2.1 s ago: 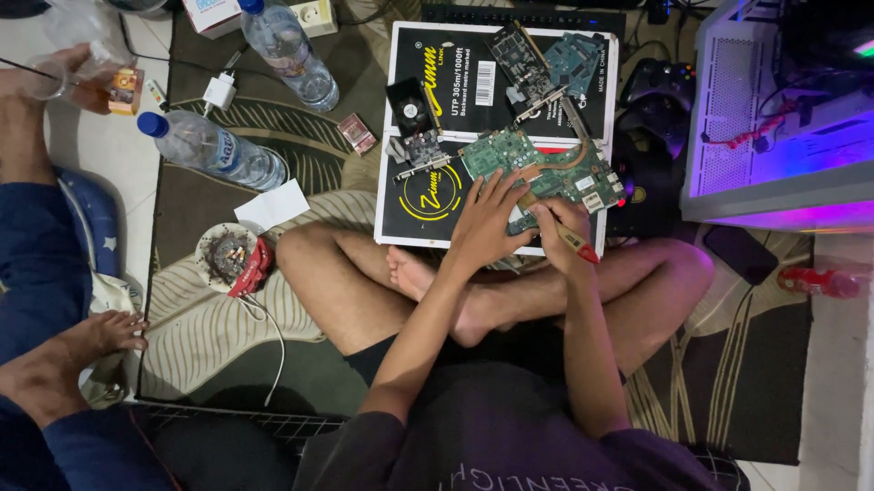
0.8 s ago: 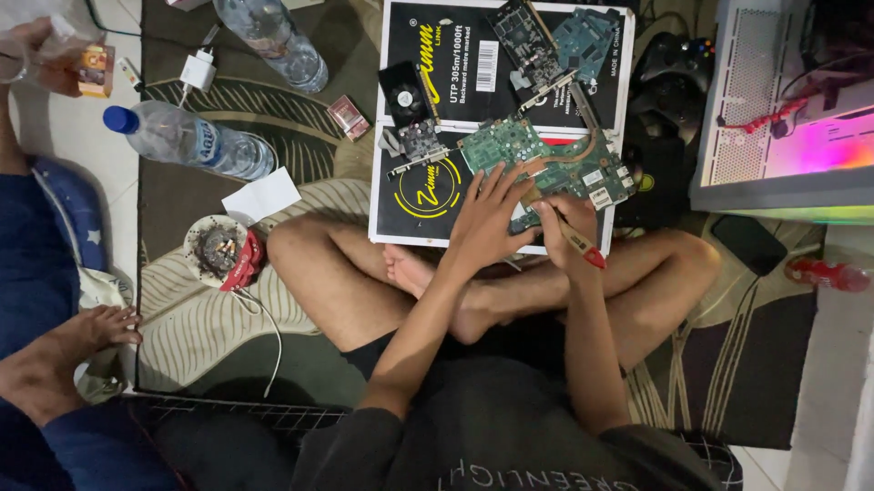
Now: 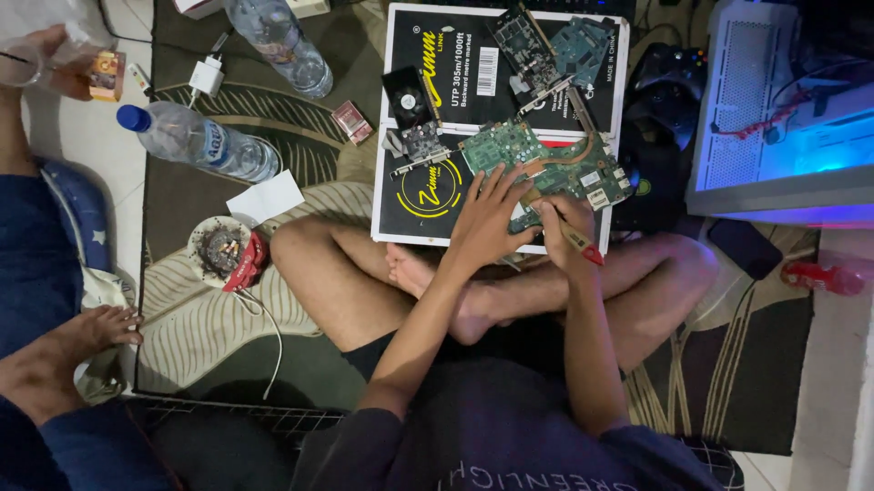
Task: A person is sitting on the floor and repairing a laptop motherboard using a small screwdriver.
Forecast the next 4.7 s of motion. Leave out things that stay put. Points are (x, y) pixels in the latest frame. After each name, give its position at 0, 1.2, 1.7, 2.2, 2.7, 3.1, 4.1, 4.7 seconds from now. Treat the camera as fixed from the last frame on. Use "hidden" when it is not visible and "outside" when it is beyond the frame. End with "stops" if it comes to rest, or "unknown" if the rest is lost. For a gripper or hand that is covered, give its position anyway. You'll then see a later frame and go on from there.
small wooden brush with red-tipped handle: (568, 232) (569, 232) (569, 230) (566, 223) (568, 224) (574, 234) (585, 227) (584, 225)

